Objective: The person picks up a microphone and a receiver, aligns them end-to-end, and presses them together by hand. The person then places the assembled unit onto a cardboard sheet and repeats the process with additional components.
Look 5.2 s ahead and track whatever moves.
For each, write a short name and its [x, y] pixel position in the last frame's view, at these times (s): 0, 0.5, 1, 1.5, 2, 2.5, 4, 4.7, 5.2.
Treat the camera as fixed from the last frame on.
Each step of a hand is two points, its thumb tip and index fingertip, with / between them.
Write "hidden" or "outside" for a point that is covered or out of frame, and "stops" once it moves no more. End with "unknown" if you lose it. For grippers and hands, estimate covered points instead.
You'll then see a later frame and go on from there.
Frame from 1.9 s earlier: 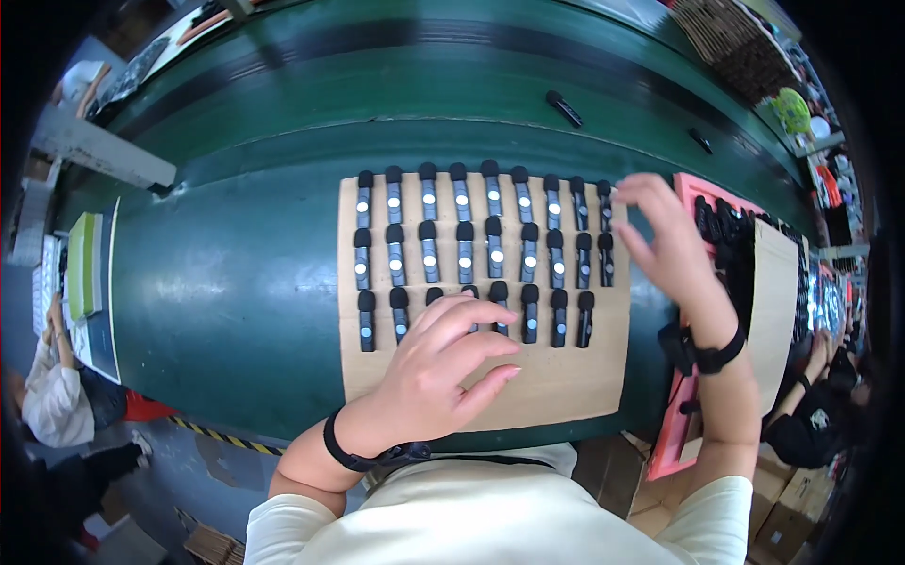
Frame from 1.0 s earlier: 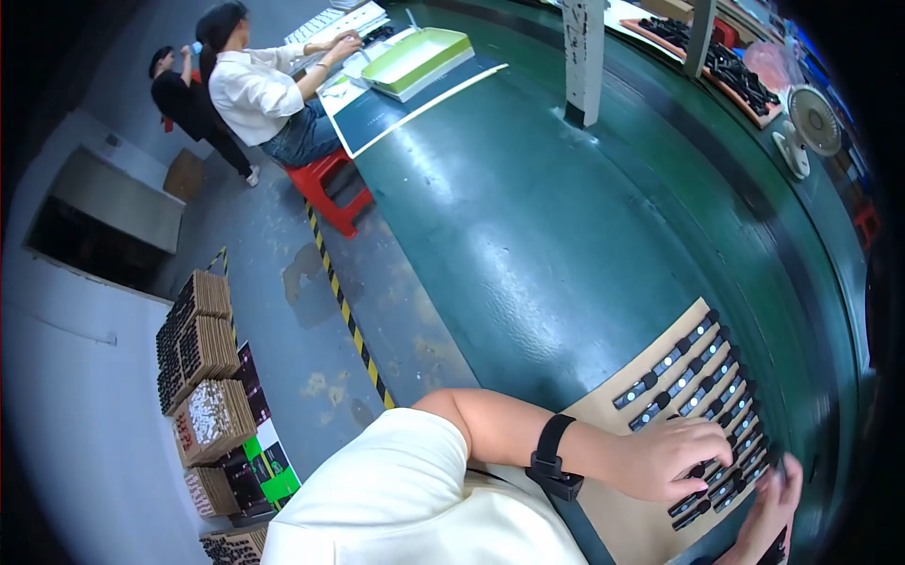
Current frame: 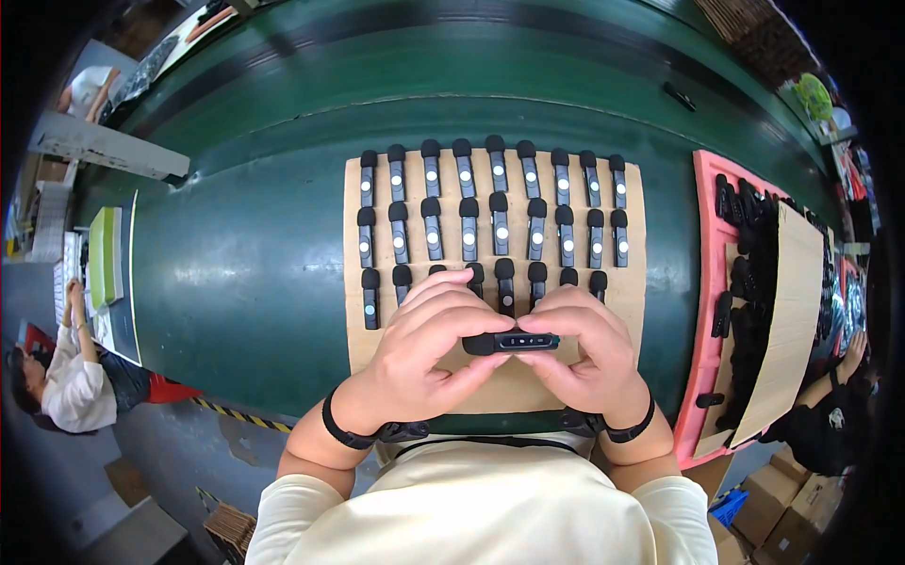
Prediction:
black clip-on microphone: [511, 342] [509, 344] [507, 348] [517, 355] [554, 332] [613, 311] [619, 289] stops
black clip-on microphone: [680, 96] [680, 96] [680, 96] [680, 96] [680, 96] [680, 96] [680, 96] [494, 49] [474, 48]
left hand: [502, 356]/[507, 323] [492, 351]/[500, 326] [495, 357]/[499, 328] [513, 361]/[512, 331] [512, 359]/[516, 318] [495, 347]/[504, 319] [500, 351]/[512, 331] [516, 347]/[523, 327] [529, 337]/[531, 324]
right hand: [516, 352]/[525, 321] [517, 352]/[522, 321] [517, 354]/[519, 324] [519, 362]/[518, 337] [553, 345]/[560, 313] [614, 350]/[616, 336] [601, 336]/[601, 305] [525, 80]/[522, 63] [508, 70]/[518, 55]

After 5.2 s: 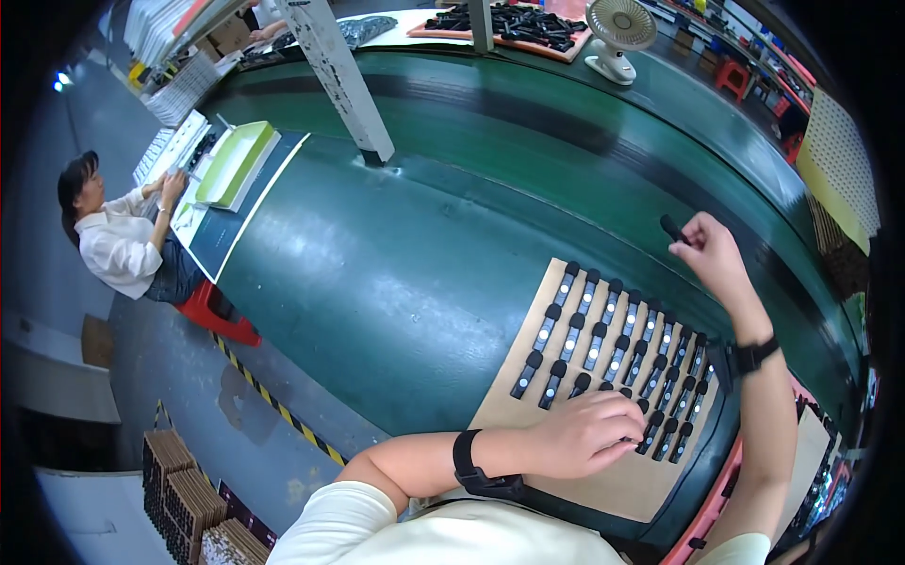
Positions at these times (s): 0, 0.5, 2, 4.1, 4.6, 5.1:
black clip-on microphone: [676, 232] [661, 445] [661, 442] [649, 450] [602, 451] [509, 426]
left hand: [627, 447]/[634, 439] [619, 450]/[638, 420] [607, 452]/[620, 434] [595, 456]/[616, 445] [549, 458]/[575, 446] [468, 439]/[484, 427]
right hand: [678, 251]/[690, 243] [641, 453]/[657, 436] unknown

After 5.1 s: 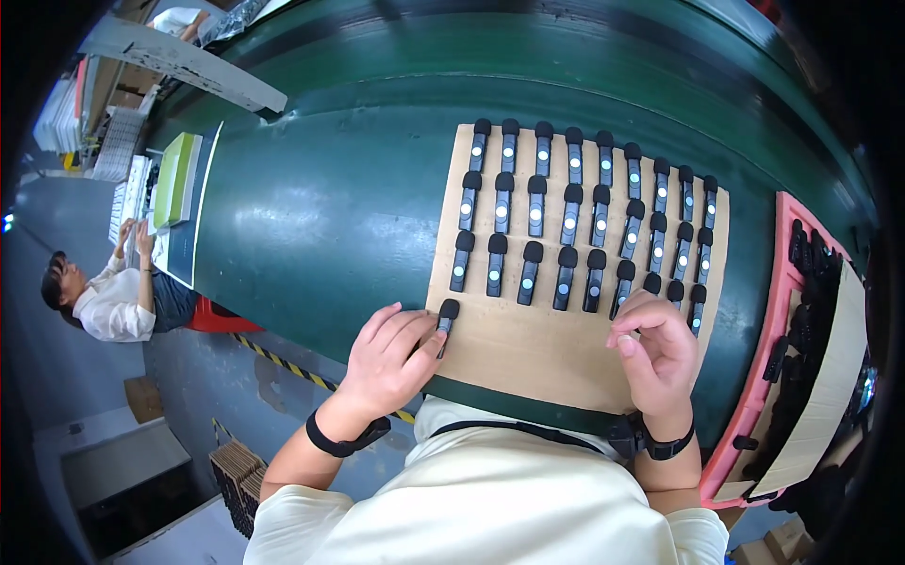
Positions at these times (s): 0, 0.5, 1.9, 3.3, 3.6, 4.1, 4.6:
black clip-on microphone: [444, 326] [449, 319] [451, 305] stops
black clip-on microphone: hidden hidden hidden [570, 382] [571, 375] [582, 398] [571, 401]
black clip-on microphone: hidden hidden hidden [595, 369] [675, 350] [642, 410] [628, 437]
left hand: [435, 350]/[441, 334] [441, 352]/[446, 326] [438, 360]/[420, 286] [564, 391]/[549, 366] [545, 381]/[547, 356] [547, 396]/[566, 367] [547, 407]/[561, 376]
right hand: [618, 338]/[619, 330] [616, 336]/[615, 332] [608, 419]/[621, 384] [587, 394]/[616, 356] [654, 366]/[662, 327] [580, 413]/[592, 381] [573, 413]/[594, 385]

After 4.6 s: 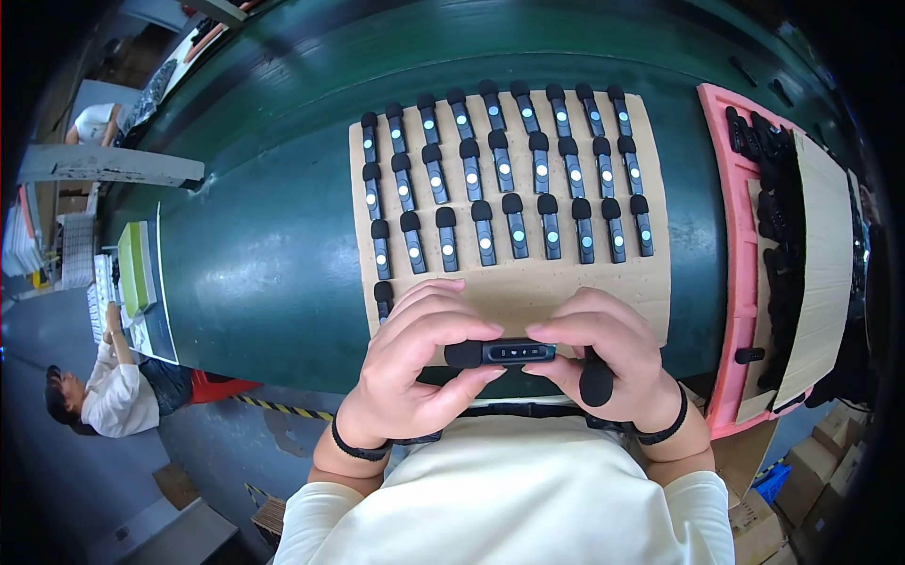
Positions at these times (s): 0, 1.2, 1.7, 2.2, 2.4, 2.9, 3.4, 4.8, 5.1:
black clip-on microphone: [499, 353] [474, 351] [422, 316] [426, 310] [425, 307] [410, 290] stops
black clip-on microphone: [595, 377] [579, 370] [568, 367] [569, 362] [569, 360] [502, 347] [496, 349] stops
left hand: [495, 368]/[491, 331] [461, 371]/[469, 345] [417, 345]/[416, 327] [422, 349]/[425, 325] [425, 345]/[425, 318] [471, 368]/[477, 340] [478, 369]/[464, 333] [478, 365]/[480, 336] unknown
right hand: [528, 368]/[532, 331] [532, 360]/[525, 343] [546, 363]/[544, 351] unknown

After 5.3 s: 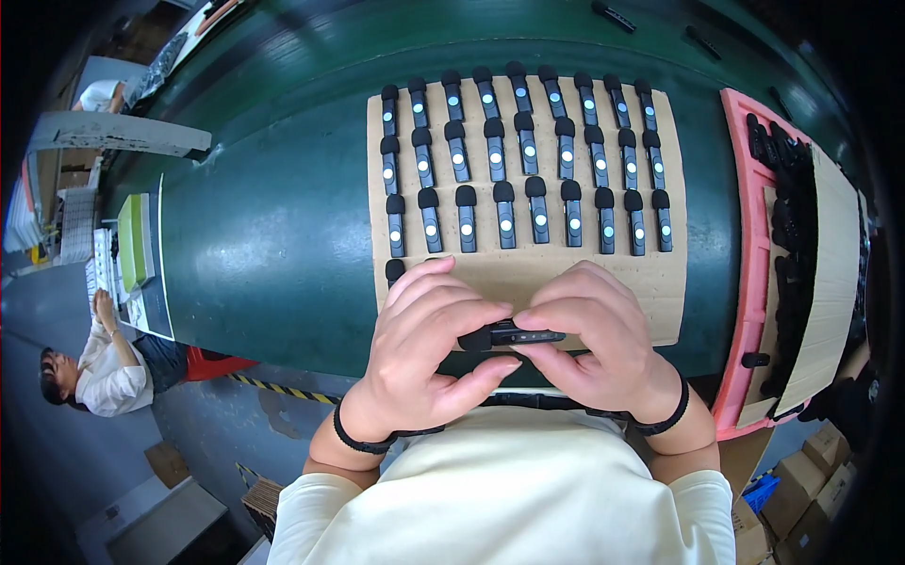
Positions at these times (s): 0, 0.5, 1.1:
black clip-on microphone: [511, 336] [507, 334] [480, 303]
left hand: [503, 349]/[504, 314] [494, 339]/[492, 313] [380, 303]/[365, 290]
right hand: [522, 344]/[525, 317] [515, 352]/[512, 326] [498, 341]/[485, 324]

